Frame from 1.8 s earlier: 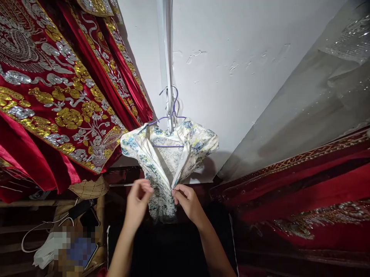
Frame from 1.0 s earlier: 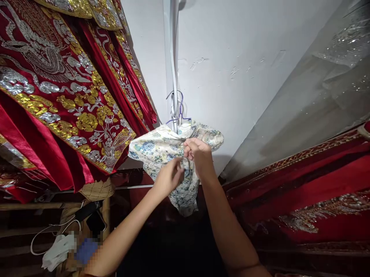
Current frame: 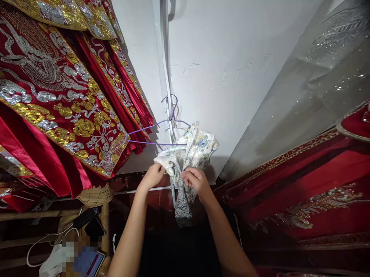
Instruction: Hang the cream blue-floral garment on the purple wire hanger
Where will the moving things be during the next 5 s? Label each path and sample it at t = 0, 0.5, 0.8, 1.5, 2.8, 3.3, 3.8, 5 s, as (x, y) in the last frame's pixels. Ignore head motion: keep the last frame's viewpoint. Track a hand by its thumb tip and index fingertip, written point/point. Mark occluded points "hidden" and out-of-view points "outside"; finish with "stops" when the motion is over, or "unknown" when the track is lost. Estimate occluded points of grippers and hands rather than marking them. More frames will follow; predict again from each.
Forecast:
cream blue-floral garment: (186, 163) (182, 197) (180, 184) (175, 176) (192, 169) (188, 174) (198, 167) (181, 174)
purple wire hanger: (168, 126) (168, 126) (168, 126) (186, 127) (174, 124) (174, 127) (193, 106) (174, 122)
left hand: (169, 167)/(166, 170) (182, 162)/(183, 154) (166, 183)/(164, 188) (146, 158)/(144, 163) (138, 134)/(141, 133) (155, 138)/(155, 135) (149, 126)/(148, 120) (170, 115)/(166, 126)
right hand: (182, 172)/(183, 181) (178, 176)/(177, 178) (184, 149)/(179, 142) (198, 152)/(203, 157) (219, 136)/(215, 139) unknown

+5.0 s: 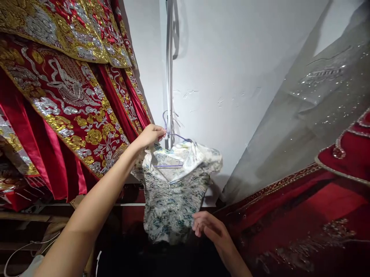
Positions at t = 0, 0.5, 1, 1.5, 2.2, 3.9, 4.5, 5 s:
cream blue-floral garment: (173, 189) (181, 182) (165, 180) (164, 175) (166, 182) (169, 229) (158, 210) (169, 202)
purple wire hanger: (170, 138) (170, 145) (165, 143) (165, 143) (165, 143) (165, 143) (165, 143) (175, 149)
left hand: (168, 132)/(163, 141) (171, 143)/(168, 145) unknown
right hand: (205, 226)/(194, 218) (173, 182)/(173, 197) (167, 199)/(169, 210) (167, 199)/(166, 211) (166, 148)/(166, 158) (174, 192)/(162, 213) (174, 169)/(168, 161) (191, 176)/(188, 175)

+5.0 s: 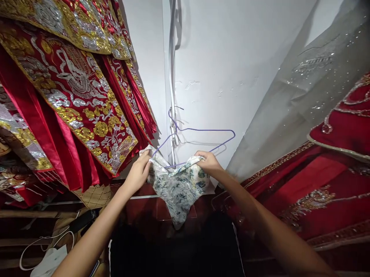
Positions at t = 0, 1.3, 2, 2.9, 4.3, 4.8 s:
cream blue-floral garment: (178, 186) (178, 176) (158, 194) (187, 174) (183, 164) (183, 169)
purple wire hanger: (182, 137) (164, 124) (152, 146) (192, 118) (179, 131) (179, 131)
left hand: (153, 161)/(156, 163) (151, 131)/(151, 125) (160, 152)/(156, 158) (157, 166)/(158, 162) (176, 182)/(177, 177) (185, 190)/(190, 189)
right hand: (196, 163)/(193, 162) (176, 135)/(172, 135) (168, 161)/(165, 155) (236, 132)/(227, 136) (201, 180)/(200, 180) (183, 194)/(187, 195)

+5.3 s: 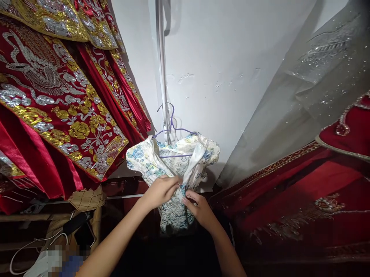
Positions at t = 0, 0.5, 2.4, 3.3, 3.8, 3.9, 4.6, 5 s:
cream blue-floral garment: (175, 175) (183, 174) (194, 178) (173, 220) (172, 200) (169, 196) (161, 183) (176, 181)
purple wire hanger: (172, 132) (172, 132) (179, 135) (169, 135) (169, 135) (169, 135) (169, 135) (182, 134)
left hand: (179, 186)/(181, 186) (153, 143)/(152, 144) (152, 145)/(155, 141) (168, 207)/(173, 197) (159, 208)/(158, 210) (154, 201)/(153, 204) (134, 178)/(133, 184) (144, 166)/(144, 167)
right hand: (184, 200)/(190, 205) (183, 213)/(193, 217) unknown

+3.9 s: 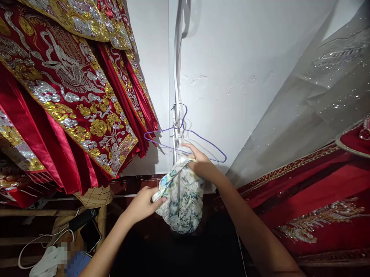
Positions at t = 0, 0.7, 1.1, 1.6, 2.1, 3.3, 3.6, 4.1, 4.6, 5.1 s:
cream blue-floral garment: (182, 195) (171, 182) (188, 180) (197, 179) (195, 179) (172, 204) (171, 182) (183, 175) (178, 168) (179, 166)
purple wire hanger: (182, 135) (182, 135) (195, 135) (186, 133) (182, 132) (162, 170) (163, 128) (178, 131) (171, 126) (171, 132)
left hand: (166, 200)/(164, 203) (145, 177)/(144, 183) (156, 165)/(155, 166) (159, 143)/(163, 142) (153, 143)/(144, 155) (143, 181)/(148, 183) (145, 134)/(142, 127) (160, 159)/(151, 159) (164, 152)/(157, 151) (169, 167)/(167, 169)
right hand: (191, 166)/(180, 154) (197, 157)/(191, 150) (214, 162)/(212, 161) (233, 160)/(233, 145) (218, 143)/(208, 148) (196, 167)/(193, 160) (209, 131)/(203, 135) (220, 143)/(211, 144) (200, 141)/(199, 134) (181, 166)/(176, 163)

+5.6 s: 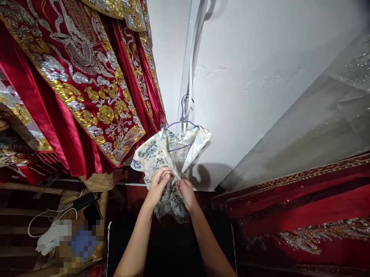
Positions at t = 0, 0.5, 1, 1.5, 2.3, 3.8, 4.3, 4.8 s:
cream blue-floral garment: (172, 168) (176, 164) (183, 165) (176, 163) (185, 203) (191, 167) (187, 173) (190, 174)
purple wire hanger: (183, 125) (183, 125) (183, 125) (183, 125) (183, 125) (185, 119) (182, 120) (168, 123)
left hand: (172, 178)/(174, 174) (179, 191)/(179, 194) (175, 149)/(177, 141) (142, 149)/(143, 154) (180, 173)/(186, 177) (150, 129)/(151, 129) (152, 133)/(155, 133) (161, 131)/(161, 130)

